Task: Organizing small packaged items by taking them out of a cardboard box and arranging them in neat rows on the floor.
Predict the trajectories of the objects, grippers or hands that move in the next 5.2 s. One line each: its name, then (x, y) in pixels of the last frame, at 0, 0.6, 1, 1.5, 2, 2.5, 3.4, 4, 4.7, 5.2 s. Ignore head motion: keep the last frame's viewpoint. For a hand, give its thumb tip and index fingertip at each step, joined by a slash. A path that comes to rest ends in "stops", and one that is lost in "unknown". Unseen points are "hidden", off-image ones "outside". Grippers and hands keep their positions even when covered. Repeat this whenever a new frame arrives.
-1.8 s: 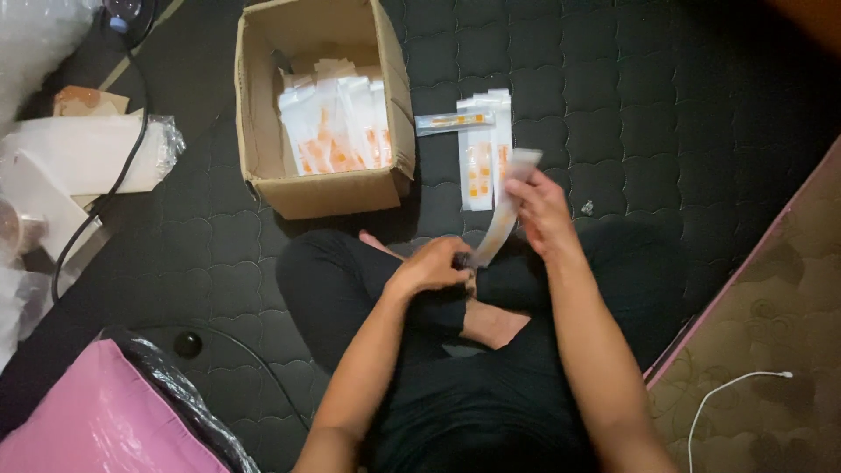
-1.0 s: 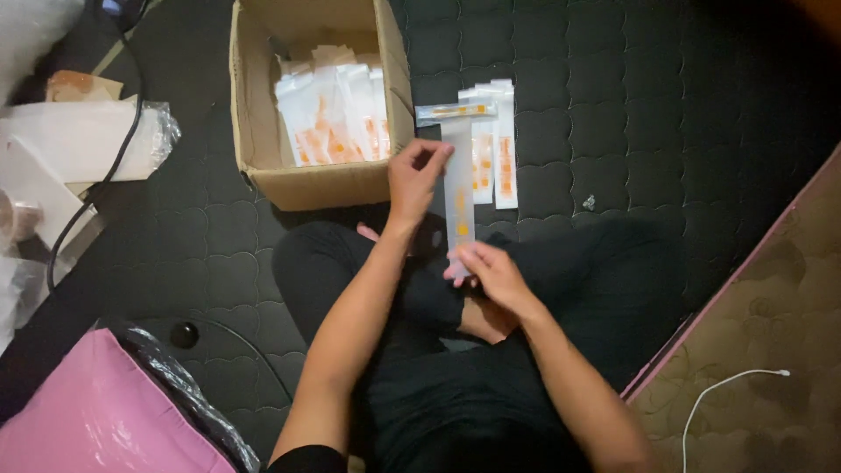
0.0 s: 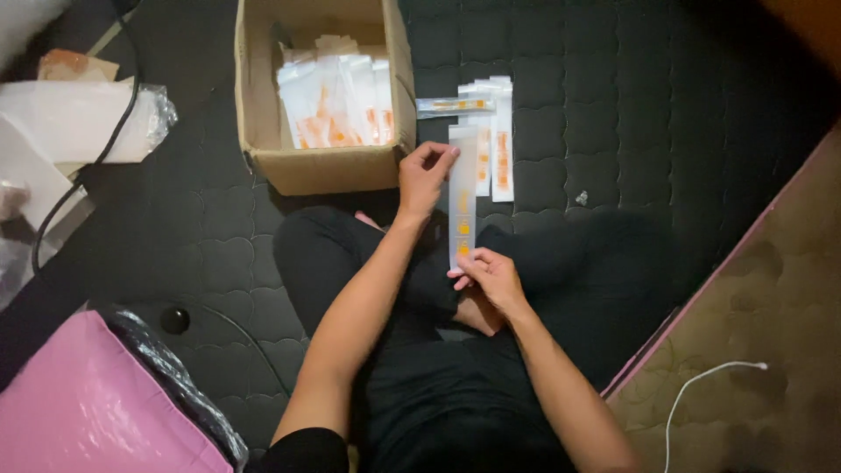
translucent plastic sleeve with orange print: (463, 200) (479, 205) (488, 196) (473, 186) (485, 202) (488, 201) (476, 177) (500, 175) (498, 176) (522, 186)
left hand: (457, 149)/(455, 153) (468, 167)/(464, 169) (472, 170)/(480, 148) (462, 114)/(463, 120) (476, 127)/(474, 132) (463, 131)/(465, 134) (434, 178)/(434, 179) (432, 182)/(433, 184) (428, 180)/(428, 182) (461, 231)/(461, 221)
right hand: (460, 260)/(459, 262) (475, 245)/(477, 244) (508, 170)/(481, 180) (487, 215)/(473, 216) (502, 254)/(479, 263) (509, 249)/(497, 256) (483, 180)/(486, 185) (554, 174)/(555, 179) (549, 174)/(551, 179) (566, 149)/(563, 147)

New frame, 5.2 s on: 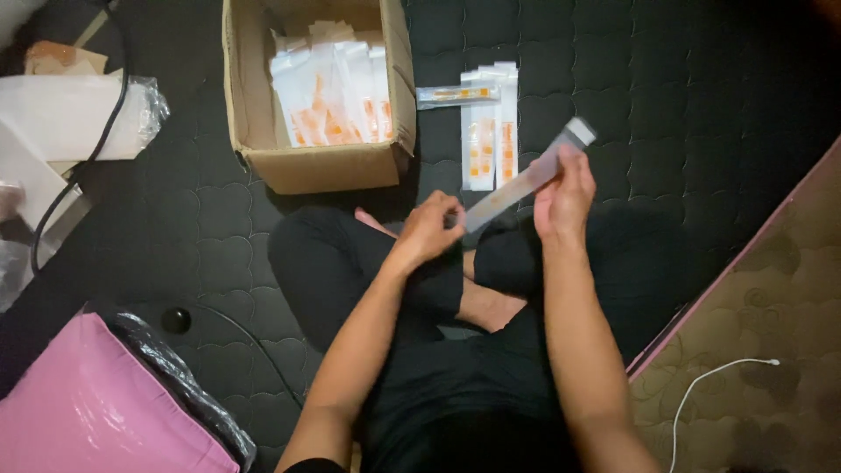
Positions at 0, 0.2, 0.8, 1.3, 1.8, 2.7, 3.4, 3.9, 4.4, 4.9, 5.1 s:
translucent plastic sleeve with orange print: (523, 183) (508, 167) (477, 176) (476, 169) (479, 175) (474, 203) (485, 213) (466, 214) (468, 211) stops
left hand: (460, 229)/(461, 218) (471, 183)/(474, 165) (468, 114)/(463, 123) (469, 120)/(466, 127) (480, 153)/(475, 158) (471, 144)/(466, 139) (472, 153)/(480, 144) (468, 142)/(469, 146) stops
right hand: (569, 145)/(567, 142) (510, 157)/(513, 161) (473, 213)/(472, 213) (483, 264)/(478, 259) (481, 180)/(491, 161) (479, 269)/(471, 270) (484, 166)/(468, 168) (461, 248)/(451, 243) (461, 277)/(456, 265) (465, 277)/(461, 263) (474, 274)/(467, 261)

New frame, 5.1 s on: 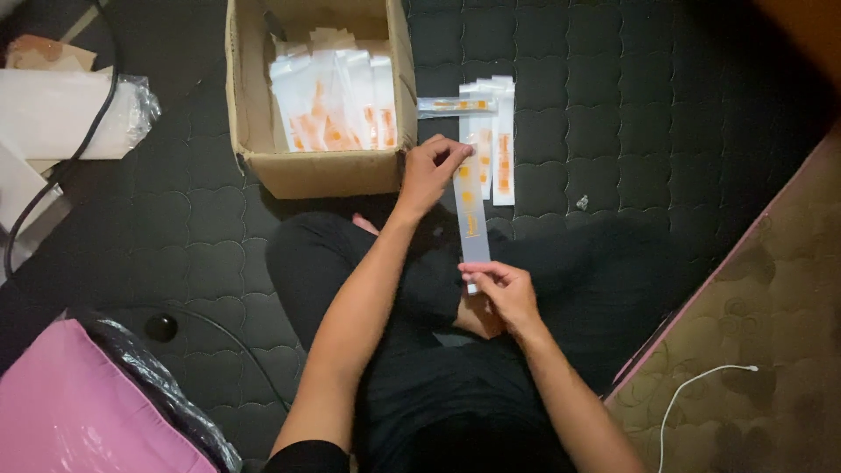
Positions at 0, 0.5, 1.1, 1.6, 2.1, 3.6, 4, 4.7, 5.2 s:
translucent plastic sleeve with orange print: (470, 215) (516, 199) (486, 194) (489, 178) (498, 184) (482, 184) (503, 178) (500, 176) (478, 144)
narrow clear packet with orange print: (456, 105) (456, 105) (456, 105) (456, 105) (456, 105) (456, 105) (456, 105) (465, 102) (463, 52)
left hand: (469, 149)/(470, 155) (436, 207)/(435, 203) (437, 190)/(438, 189) (418, 187)/(419, 189) (424, 201)/(425, 201) (482, 127)/(479, 137) (479, 102)/(482, 109) (442, 103)/(444, 108) (444, 84)/(445, 69)
right hand: (471, 279)/(465, 266) (551, 213)/(578, 192) (450, 188)/(446, 178) (532, 172)/(536, 177) (543, 171)/(544, 174) (464, 256)/(485, 218) (503, 195)/(514, 174) (498, 195)/(514, 167) (481, 171)/(490, 144)

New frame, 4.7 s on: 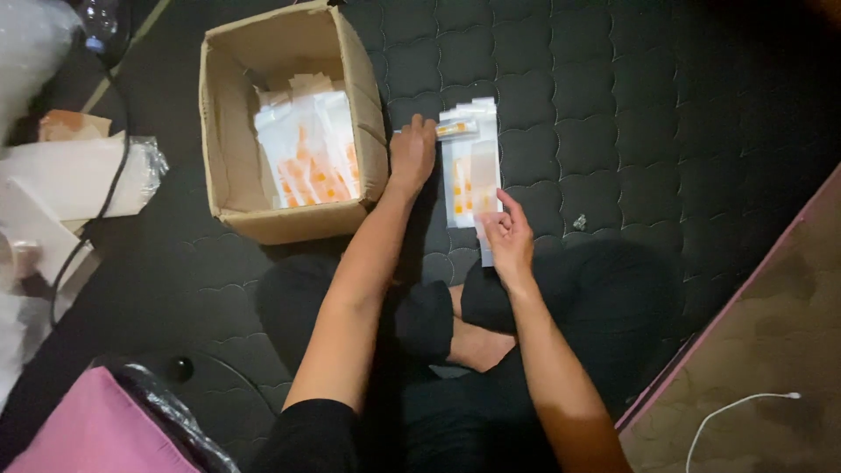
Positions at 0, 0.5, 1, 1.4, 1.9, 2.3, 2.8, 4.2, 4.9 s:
translucent plastic sleeve with orange print: (486, 201) (458, 172) (448, 158) (438, 193) hidden hidden hidden hidden hidden
translucent plastic sleeve with orange print: hidden hidden hidden hidden hidden hidden (268, 172) (463, 203) (467, 202)
narrow clear packet with orange print: (444, 130) (433, 84) (437, 110) (429, 135) stops
left hand: (424, 131)/(426, 136) (420, 115)/(419, 101) (424, 125)/(424, 118) (458, 103)/(449, 73) (226, 100)/(230, 77) (264, 118)/(284, 122) (250, 112)/(276, 127) (401, 209)/(398, 208) (406, 206)/(405, 208)
right hand: (486, 220)/(501, 191) (464, 198)/(471, 171) (446, 180)/(457, 158) (450, 179)/(454, 162) (292, 168)/(278, 162) (306, 150)/(314, 155) (266, 137)/(256, 126) (511, 200)/(516, 211) (528, 198)/(530, 202)

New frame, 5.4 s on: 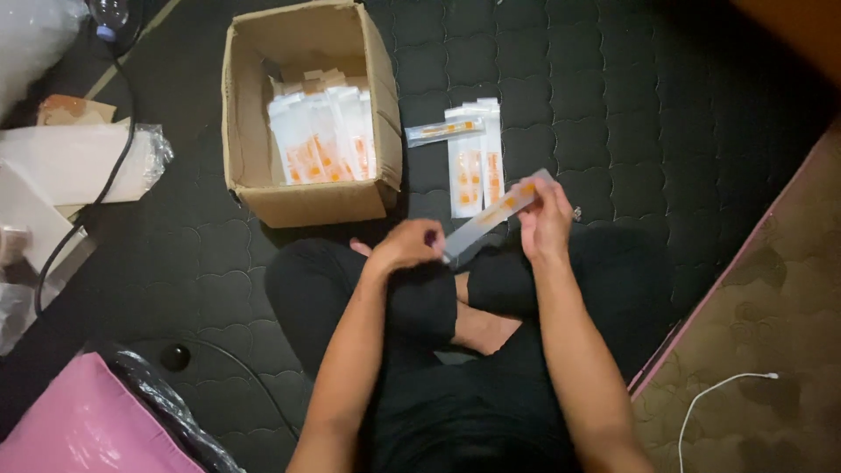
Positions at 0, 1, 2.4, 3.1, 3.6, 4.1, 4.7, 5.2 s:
translucent plastic sleeve with orange print: (495, 215) (467, 220) (504, 225) (480, 204) (483, 198) (484, 199) (509, 219) (483, 213)
left hand: (438, 251)/(440, 243) (464, 154)/(463, 154) (429, 203)/(429, 197) (421, 209)/(421, 208) (418, 203)/(418, 201) (418, 203)/(417, 202) (442, 242)/(438, 246) (470, 213)/(470, 204)
right hand: (541, 176)/(540, 181) (461, 270)/(463, 266) (559, 247)/(564, 246) (491, 202)/(491, 203) (526, 197)/(529, 200) (526, 199)/(528, 201) (544, 198)/(545, 200) (485, 208)/(487, 209)

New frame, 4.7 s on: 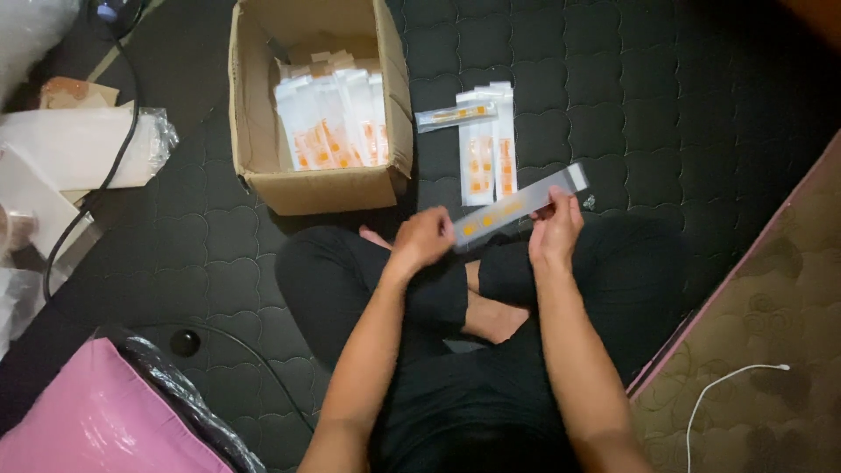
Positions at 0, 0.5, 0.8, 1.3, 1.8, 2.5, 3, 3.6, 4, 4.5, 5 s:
translucent plastic sleeve with orange print: (518, 206) (493, 199) (479, 192) (464, 202) (464, 200) (463, 199) (481, 211) (473, 203) (457, 203) stops
left hand: (449, 229)/(445, 234) (479, 199)/(479, 191) (478, 168)/(476, 172) (455, 150)/(456, 154) (464, 147)/(463, 151) (464, 149)/(464, 152) (474, 190)/(470, 178) (472, 153)/(469, 162) (456, 140)/(457, 145) stops
right hand: (554, 185)/(556, 188) (494, 194)/(496, 196) (477, 200)/(477, 199) (472, 255)/(471, 254) (467, 265)/(466, 255) (465, 267)/(464, 258) (484, 233)/(487, 240) (474, 171)/(468, 166) (459, 250)/(456, 246) (463, 261)/(458, 254) (466, 257)/(468, 253)

